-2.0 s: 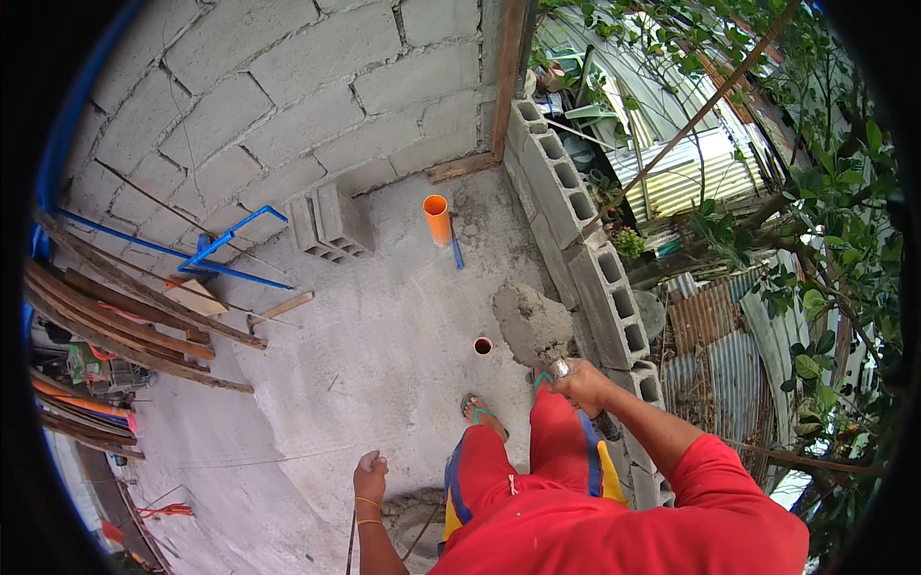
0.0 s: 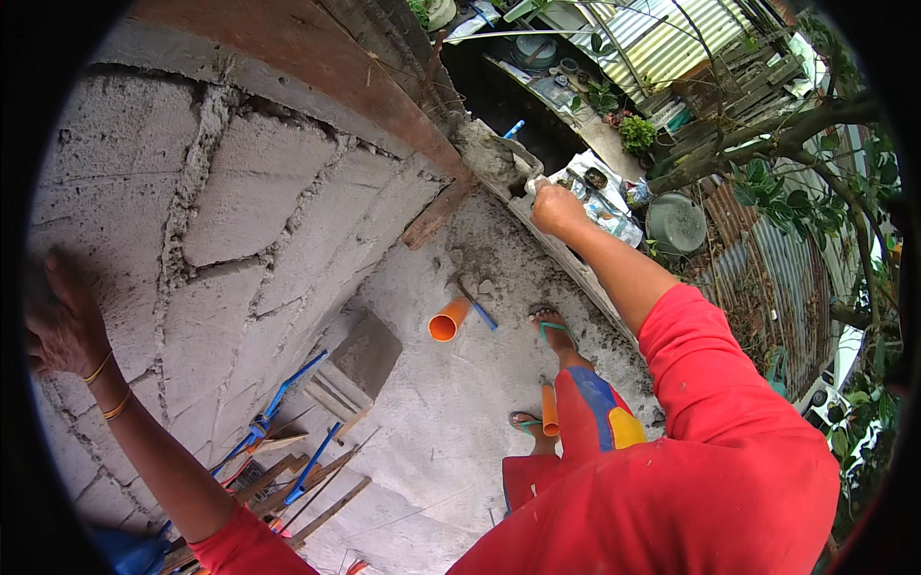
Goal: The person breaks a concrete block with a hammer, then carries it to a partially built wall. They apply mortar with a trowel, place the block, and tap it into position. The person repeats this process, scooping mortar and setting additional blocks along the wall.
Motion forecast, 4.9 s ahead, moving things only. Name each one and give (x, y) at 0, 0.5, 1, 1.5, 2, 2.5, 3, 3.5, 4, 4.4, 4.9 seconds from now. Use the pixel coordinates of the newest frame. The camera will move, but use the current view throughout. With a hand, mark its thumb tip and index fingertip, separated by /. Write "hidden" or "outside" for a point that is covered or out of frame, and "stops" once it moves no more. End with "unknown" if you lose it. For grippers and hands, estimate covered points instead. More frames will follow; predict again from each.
steel masonry trowel with black-tipped wooden handle: (527, 178) (532, 151) (512, 121) (541, 157) (516, 127) (529, 134) (535, 173) (570, 279) (561, 514) (548, 549) (568, 550)
right hand: (544, 203)/(543, 192) (550, 163)/(546, 159) (527, 134)/(524, 129) (566, 170)/(563, 165) (534, 137)/(532, 135) (548, 145)/(542, 141) (556, 193)/(553, 189) (554, 306)/(573, 290) (544, 519)/(552, 517) (539, 550)/(537, 546) (555, 554)/(558, 548)

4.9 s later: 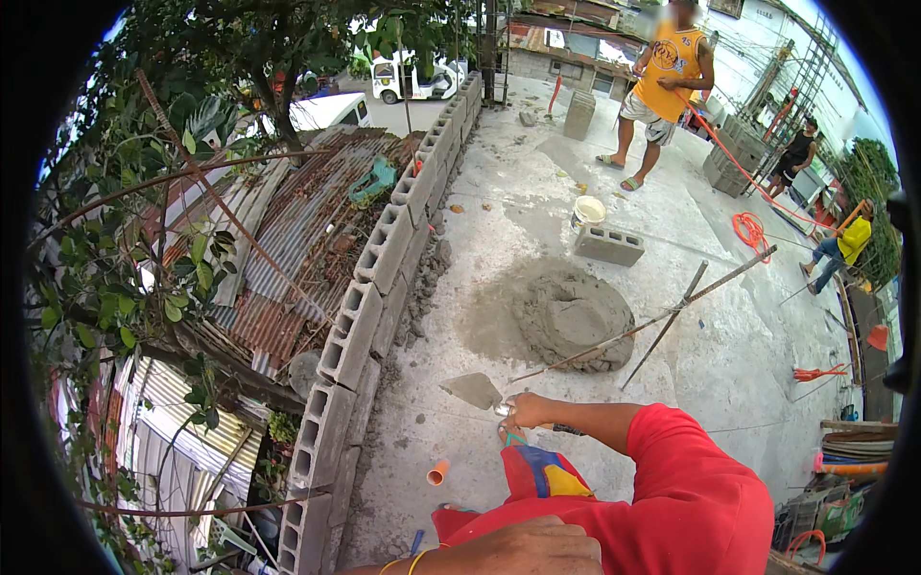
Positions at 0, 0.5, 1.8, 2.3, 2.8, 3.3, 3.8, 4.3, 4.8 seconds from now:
steel masonry trowel with black-tipped wooden handle: (499, 407) (508, 439) (562, 423) hidden hidden hidden hidden (504, 542) (531, 487)
pink cloth: hidden hidden hidden (206, 429) hidden outside hidden hidden hidden
right hand: (504, 426)/(510, 413) (507, 461)/(518, 448) (501, 413)/(508, 398) (491, 397)/(497, 393) (457, 466)/(462, 461) (459, 473)/(461, 467) (485, 506)/(485, 501) (520, 536)/(517, 532) (545, 490)/(545, 482)

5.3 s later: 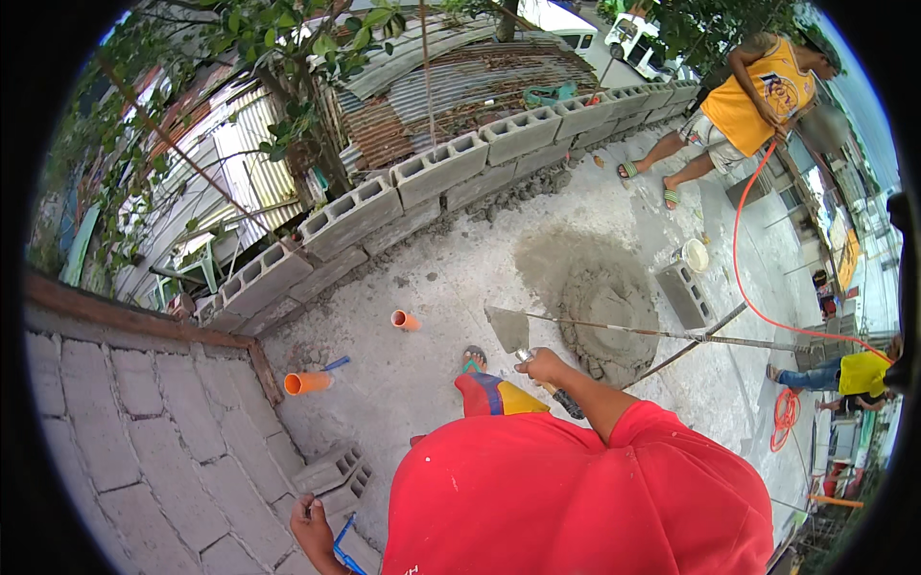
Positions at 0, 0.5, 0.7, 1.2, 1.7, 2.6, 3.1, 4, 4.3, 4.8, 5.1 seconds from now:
steel masonry trowel with black-tipped wooden handle: (522, 354) (546, 372) (552, 417) (545, 437) (575, 384) (598, 337) (556, 335) (554, 341) (571, 357) (541, 372) (457, 334)
left hand: (317, 505)/(312, 499) (341, 365)/(341, 368) (354, 311)/(354, 314) (383, 306)/(382, 306) (481, 338)/(479, 335) (490, 374)/(489, 373) (495, 366)/(492, 366) (496, 357)/(493, 357) (478, 351)/(476, 349) (355, 386)/(353, 389) (273, 357)/(282, 362)
right hand: (515, 369)/(528, 368) (533, 390)/(547, 381) (532, 423)/(540, 431) (523, 437)/(532, 444) (554, 389)/(568, 399) (583, 341)/(595, 343) (554, 332)/(549, 343) (546, 337)/(548, 341) (563, 355)/(565, 359) (534, 385)/(541, 380) (455, 353)/(461, 346)

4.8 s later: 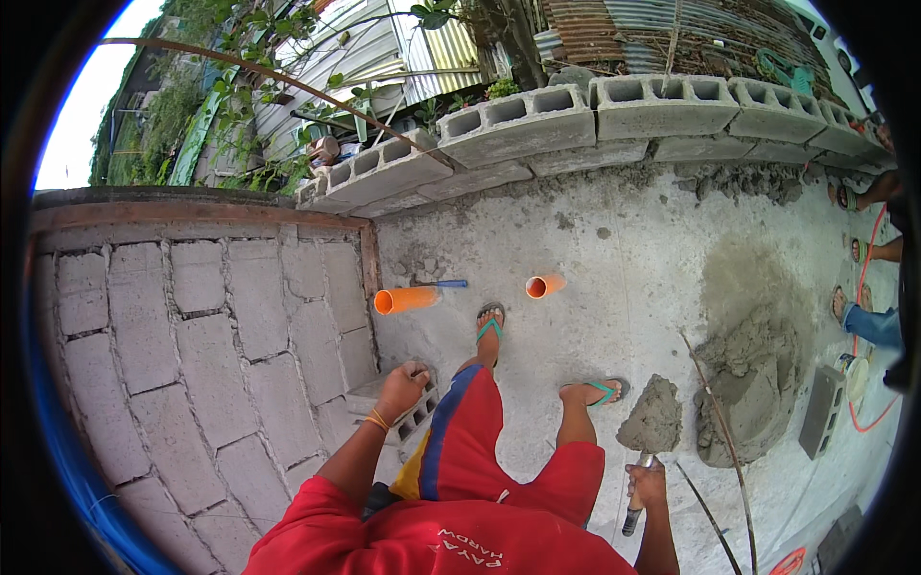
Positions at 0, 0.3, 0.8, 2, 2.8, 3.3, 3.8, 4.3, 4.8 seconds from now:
steel masonry trowel with black-tipped wooden handle: (645, 459) (579, 385) (393, 213) (290, 158) (307, 156) (308, 140) (311, 145) (308, 154) (323, 147)
left hand: (425, 370)/(424, 368) (343, 289)/(357, 294) (310, 205)/(329, 214) (324, 205)/(332, 205) (314, 206)/(312, 212) (322, 198)/(314, 193) (325, 197)/(317, 199) (317, 200)/(308, 204) (324, 190)/(319, 189)
right hand: (628, 469)/(638, 467) (562, 408)/(575, 402) (390, 234)/(398, 225) (297, 154)/(296, 156) (312, 144)/(312, 151) (312, 131)/(313, 136) (315, 135)/(315, 140) (309, 142)/(311, 146) (325, 133)/(328, 137)

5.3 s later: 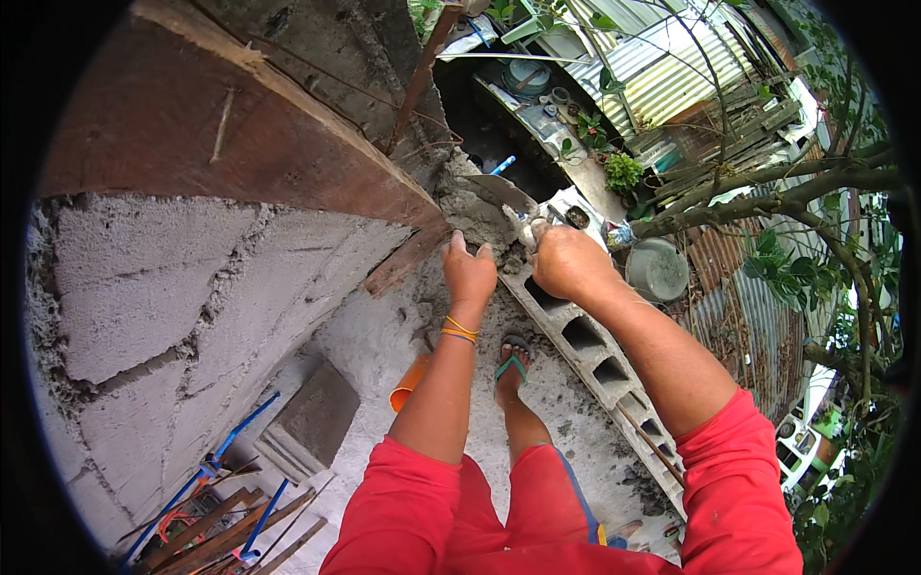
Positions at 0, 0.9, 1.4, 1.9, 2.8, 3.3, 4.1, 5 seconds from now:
steel masonry trowel with black-tipped wooden handle: (522, 223) (570, 189) (540, 164) (563, 206) (511, 159) (595, 237) (578, 321) outside
left hand: (486, 248)/(456, 232) (474, 241)/(456, 226) (472, 238)/(450, 220) (463, 262)/(444, 243) (427, 387)/(421, 380) (418, 403)/(415, 396) (374, 406)/(372, 396) (512, 569)/(534, 560)
right hand: (549, 255)/(549, 240) (601, 202)/(598, 199) (557, 178)/(560, 178) (586, 223)/(583, 219) (523, 183)/(527, 177) (607, 258)/(602, 249) (586, 341)/(583, 330) outside

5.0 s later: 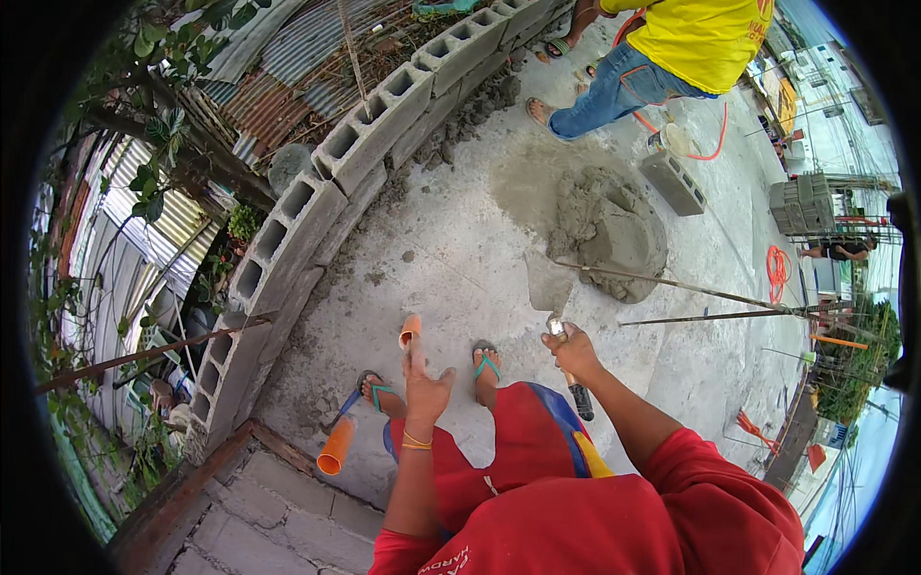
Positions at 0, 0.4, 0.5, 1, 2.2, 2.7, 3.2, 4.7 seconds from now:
steel masonry trowel with black-tipped wooden handle: (555, 323) (587, 325) (585, 314) (568, 227) (527, 228) (554, 220) (571, 223) (205, 371)
left hand: (443, 371)/(419, 349) (445, 346)/(431, 330) (424, 331)/(410, 308) (397, 269)/(387, 264) (403, 255)/(391, 264) (380, 265)/(370, 273) (404, 292)/(399, 297) (202, 408)/(218, 402)
right hand: (543, 340)/(553, 342) (573, 335)/(587, 333) (572, 324)/(585, 324) (554, 222)/(560, 232) (528, 224)/(518, 229) (546, 214)/(545, 216) (559, 225)/(561, 229) (217, 371)/(210, 358)

